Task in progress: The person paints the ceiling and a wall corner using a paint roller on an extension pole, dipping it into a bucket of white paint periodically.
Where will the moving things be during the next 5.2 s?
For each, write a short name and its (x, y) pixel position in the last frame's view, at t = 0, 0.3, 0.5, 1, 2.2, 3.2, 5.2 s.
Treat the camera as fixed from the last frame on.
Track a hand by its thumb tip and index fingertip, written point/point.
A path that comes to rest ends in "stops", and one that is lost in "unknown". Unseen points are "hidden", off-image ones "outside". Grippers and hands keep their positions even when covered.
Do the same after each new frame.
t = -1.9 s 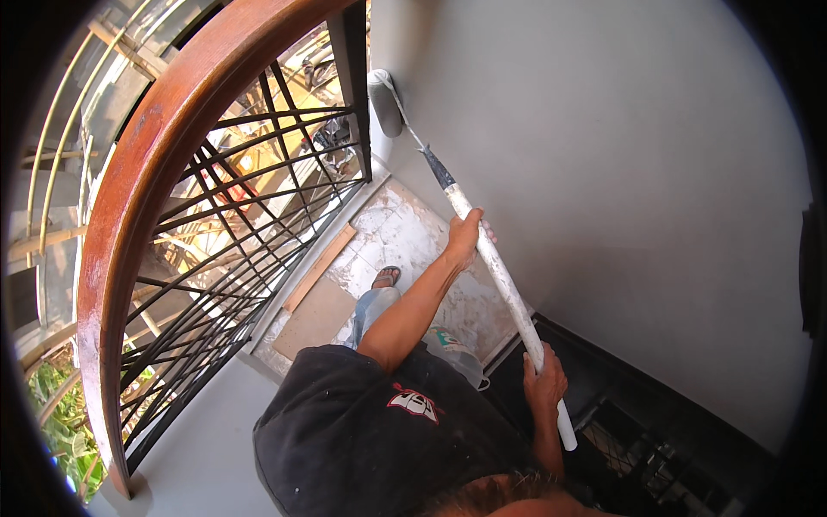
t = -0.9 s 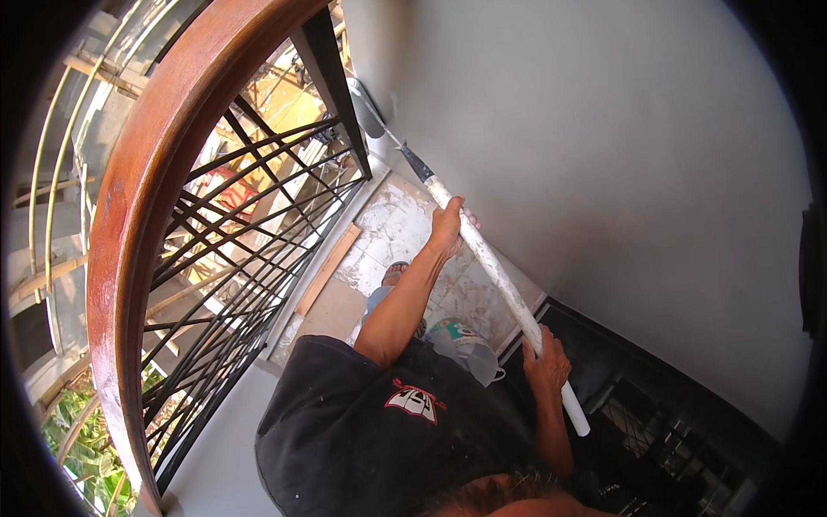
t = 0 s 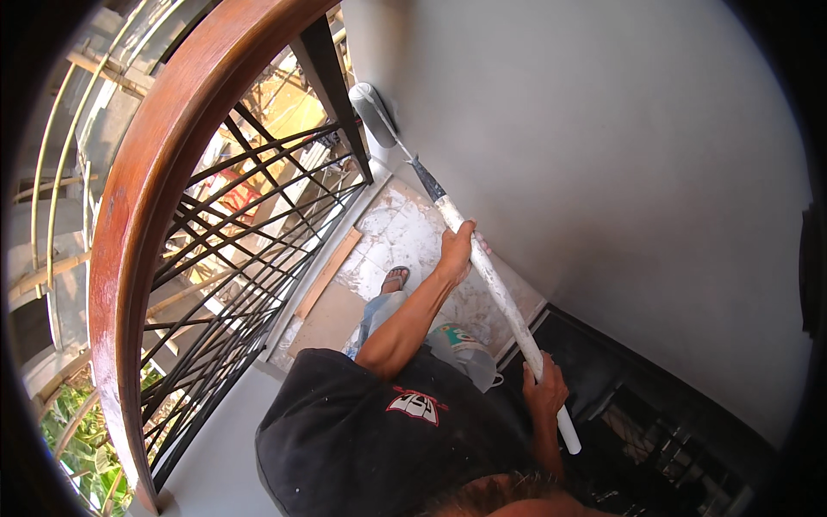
paint roller on white extension pole: (477, 253) (472, 250) (471, 244) (475, 251) (490, 250) (501, 272) (468, 215)
left hand: (471, 218)/(472, 225) (466, 210)/(466, 217) (466, 207)/(466, 215) (469, 208)/(469, 215) (489, 212)/(487, 220) (499, 236)/(497, 241) (454, 184)/(457, 194)
right hand: (528, 365)/(543, 349) (525, 360)/(541, 344) (526, 358)/(542, 342) (527, 360)/(544, 344) (542, 370)/(559, 356) (534, 375)/(550, 362) (548, 321)/(570, 297)

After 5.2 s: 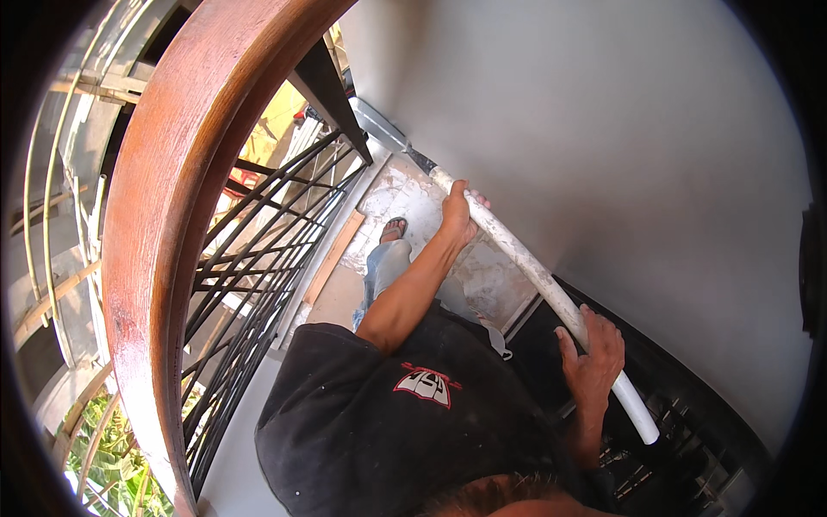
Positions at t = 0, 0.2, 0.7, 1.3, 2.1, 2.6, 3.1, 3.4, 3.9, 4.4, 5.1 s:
paint roller on white extension pole: (486, 220) (488, 218) (482, 213) (439, 164) (463, 157) (460, 164) (483, 160) (442, 165) (457, 161) (436, 159) (449, 179)
left hand: (467, 180)/(470, 190) (468, 177)/(472, 185) (443, 157)/(446, 164) (413, 138)/(418, 146) (426, 135)/(440, 146) (426, 138)/(444, 151) (456, 139)/(481, 155) (402, 138)/(423, 143) (437, 146)/(447, 154) (425, 147)/(434, 155) (435, 165)/(452, 170)
right hand: (564, 333)/(586, 312) (532, 380)/(551, 353) (615, 400)/(626, 356) (553, 282)/(570, 277) (648, 320)/(652, 324) (641, 309)/(642, 312) (731, 426)/(726, 405) (542, 222)/(559, 226) (549, 220)/(567, 216) (507, 220)/(529, 215) (499, 202)/(518, 201)

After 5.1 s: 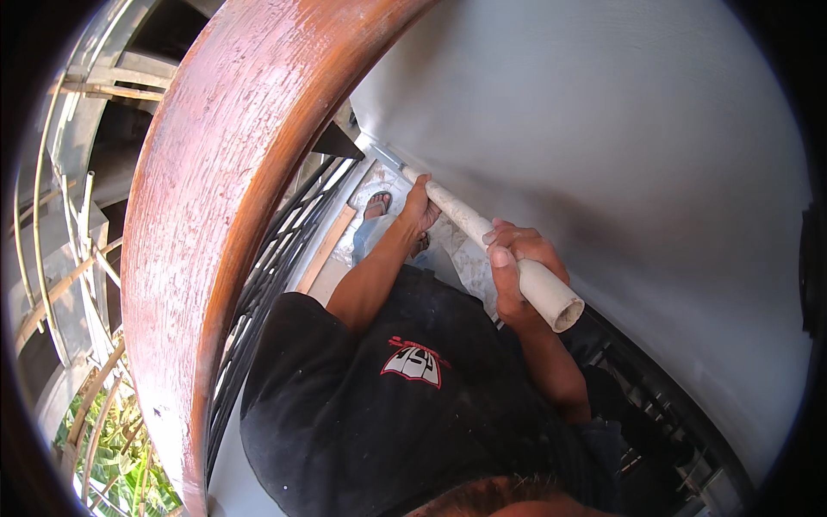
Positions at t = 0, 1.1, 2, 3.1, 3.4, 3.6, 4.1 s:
paint roller on white extension pole: (442, 199) (424, 172) (415, 164) (425, 170) (424, 170) (412, 162) (416, 170)
left hand: (428, 173)/(445, 178) (405, 153)/(417, 159) (401, 147)/(414, 153) (409, 153)/(421, 154) (399, 146)/(413, 150) (396, 150)/(410, 154) (396, 151)/(410, 157)
right hand: (492, 252)/(510, 252) (445, 212)/(459, 208) (444, 203)/(462, 199) (450, 190)/(465, 190) (435, 189)/(449, 185) (423, 184)/(437, 181) (411, 183)/(426, 177)

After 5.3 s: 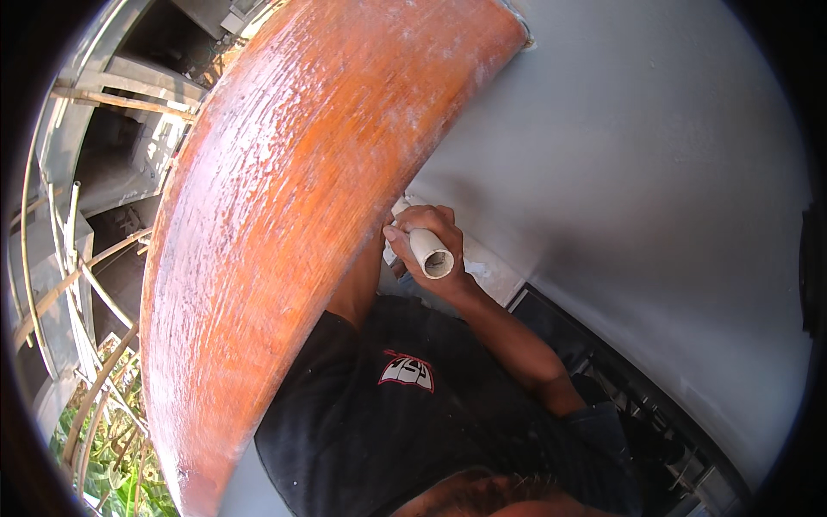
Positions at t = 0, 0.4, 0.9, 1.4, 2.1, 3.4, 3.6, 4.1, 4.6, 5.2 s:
paint roller on white extension pole: (402, 208) (410, 241) (411, 217) (412, 215) (415, 224) (410, 223) (420, 216) (414, 208) (449, 233) (449, 247)
right hand: (394, 237)/(408, 230) (387, 242)/(402, 232) (386, 226)/(396, 216) (402, 245)/(422, 238) (393, 224)/(406, 221) (387, 220)/(400, 210) (428, 254)/(450, 245) (449, 280)/(478, 270) (637, 415)/(639, 372) (508, 309)/(523, 303)

